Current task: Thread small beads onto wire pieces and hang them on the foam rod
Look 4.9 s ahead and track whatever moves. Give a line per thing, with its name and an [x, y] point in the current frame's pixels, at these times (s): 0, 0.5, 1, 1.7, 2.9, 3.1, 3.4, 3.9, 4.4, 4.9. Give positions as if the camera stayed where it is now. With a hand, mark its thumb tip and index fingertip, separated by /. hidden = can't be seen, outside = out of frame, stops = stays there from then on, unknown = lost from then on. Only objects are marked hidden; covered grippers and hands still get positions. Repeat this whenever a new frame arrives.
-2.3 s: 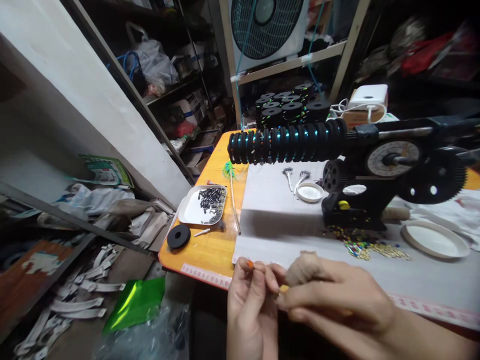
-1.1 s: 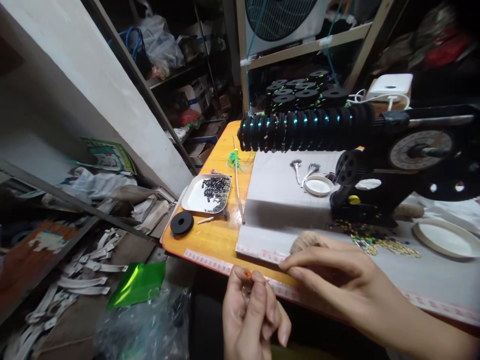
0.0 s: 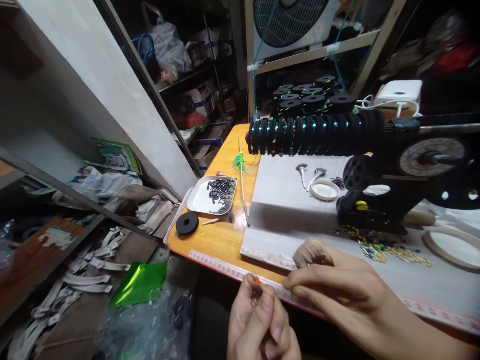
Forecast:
wire bunch with orange beads: [257, 281] [271, 284] [213, 284] [225, 231] [221, 236] stops
wire bundle with grey beads: [211, 222] [211, 222] [211, 222] hidden [284, 261] [283, 260] [282, 265] [265, 274] [244, 277] [248, 275]
left hand: [266, 292]/[268, 301] [278, 292]/[282, 300] [220, 279]/[231, 291] [215, 219]/[217, 221] [303, 275]/[291, 259] [295, 276]/[289, 259] [295, 270]/[298, 275] [290, 281]/[291, 288] [263, 281]/[266, 297] [267, 282]/[267, 300]
right hand: [296, 285]/[287, 293] [297, 296]/[285, 296] [304, 287]/[299, 294] [304, 292]/[302, 300] [311, 275]/[305, 277] [308, 274]/[299, 274] [308, 279]/[300, 279] [305, 288]/[303, 297] [302, 286]/[289, 289] [301, 284]/[288, 283]

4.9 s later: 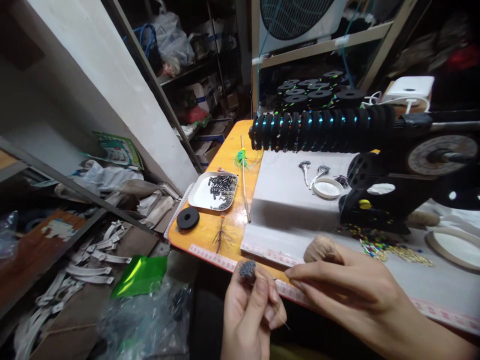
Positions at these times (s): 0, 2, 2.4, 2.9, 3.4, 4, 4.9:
wire bundle with grey beads: [247, 270] hidden [211, 184] [250, 253] [259, 257] [258, 259] hidden
left hand: [267, 277]/[267, 294] [227, 195]/[221, 196] [216, 192]/[219, 191] [285, 261]/[275, 264] [301, 268]/[284, 274] [300, 272]/[284, 275] unknown
right hand: [301, 280]/[288, 278] [304, 278]/[307, 288] [300, 281]/[292, 290] [306, 274]/[314, 292] [308, 286]/[326, 296] [307, 283]/[323, 298] outside/[266, 350]

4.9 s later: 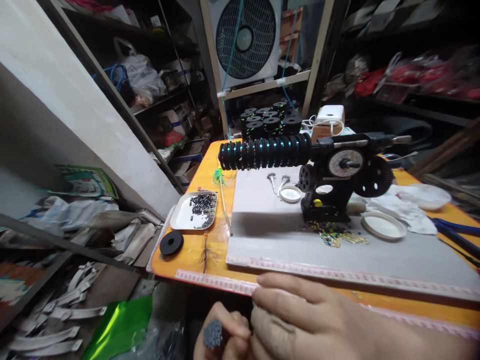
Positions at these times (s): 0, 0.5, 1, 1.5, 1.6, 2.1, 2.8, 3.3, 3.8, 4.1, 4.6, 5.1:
wire bunch with orange beads: [205, 254] [205, 254] [205, 254] [205, 254] [205, 254] [205, 254] [205, 254] [205, 254] [205, 254] [205, 254] [223, 262] [247, 292]
wire bundle with grey beads: hidden hidden [218, 297] [237, 298] [237, 300] [241, 307] [230, 323] [236, 323] [184, 316] [163, 243] [205, 269] [234, 304]
thin dark fishing line: hidden hidden hidden hidden hidden hidden [251, 311] [255, 312] [238, 309] hidden hidden hidden
right hand: [272, 352]/[251, 348] [275, 263]/[247, 249] [261, 301]/[251, 313] [248, 297]/[241, 309] [247, 297]/[243, 311] [252, 298]/[243, 302] [269, 309]/[255, 313] [265, 309]/[254, 313] [260, 307]/[252, 309] [266, 295]/[262, 303] [257, 289]/[247, 295] [257, 285]/[255, 295]

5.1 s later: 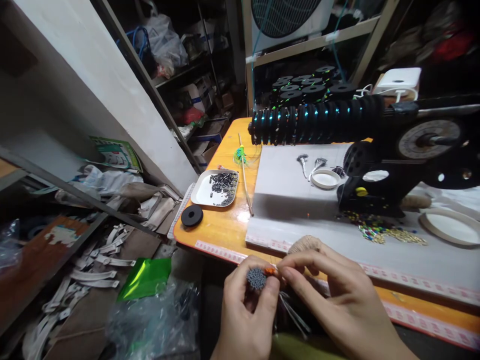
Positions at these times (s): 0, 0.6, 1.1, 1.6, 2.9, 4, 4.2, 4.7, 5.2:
wire bunch with orange beads: [270, 271] [275, 273] [264, 271] [275, 285] [188, 272] [228, 228] stops
wire bundle with grey beads: [257, 279] [260, 282] [249, 281] [254, 294] [174, 276] [266, 267] [266, 272] [268, 283] [258, 301]
left hand: [274, 273]/[276, 281] [274, 275]/[276, 285] [268, 270]/[270, 283] [271, 281]/[273, 294] [207, 265]/[211, 271] [272, 271]/[277, 275] [268, 281]/[256, 264] [269, 286]/[257, 268] [260, 292]/[269, 298]
right hand: [285, 266]/[282, 275] [289, 274]/[285, 281] [293, 277]/[288, 277] [297, 283]/[287, 285] [302, 276]/[296, 275] [284, 267]/[274, 273] [284, 276]/[279, 282] [288, 278]/[279, 282] [297, 287]/[286, 289]

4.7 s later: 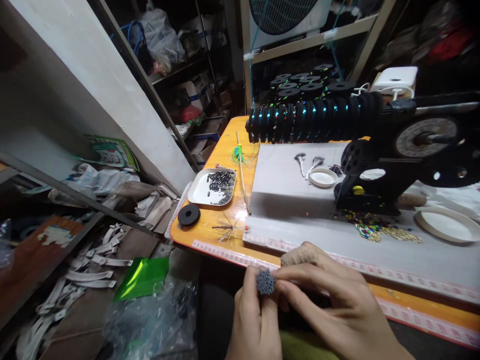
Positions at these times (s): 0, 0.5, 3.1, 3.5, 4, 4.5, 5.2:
wire bundle with grey beads: [265, 282] [255, 301] [234, 313] [261, 269] [269, 281] [251, 286] [259, 285]
thin dark fishing line: hidden [275, 290] hidden hidden hidden [281, 292] [286, 292]
left hand: [266, 285]/[255, 267] [257, 292]/[266, 298] [241, 303]/[246, 316] [268, 275]/[268, 262] [272, 284]/[263, 270] [261, 284]/[265, 299] [273, 291]/[273, 303]
right hand: [285, 278]/[276, 282] [294, 286]/[283, 288] [307, 285]/[296, 287] [289, 271]/[278, 272] [285, 277]/[279, 282] [297, 293]/[289, 294] [305, 289]/[299, 295]

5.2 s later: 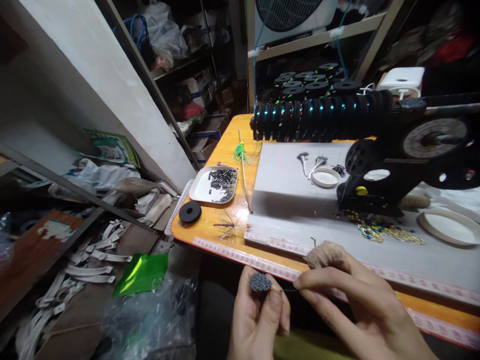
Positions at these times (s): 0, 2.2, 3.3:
wire bundle with grey beads: [260, 283] hidden [229, 266]
left hand: [275, 289]/[275, 301] [213, 184]/[209, 186] [268, 279]/[261, 278]
right hand: [307, 288]/[301, 293] [293, 281]/[286, 281] [299, 294]/[305, 312]

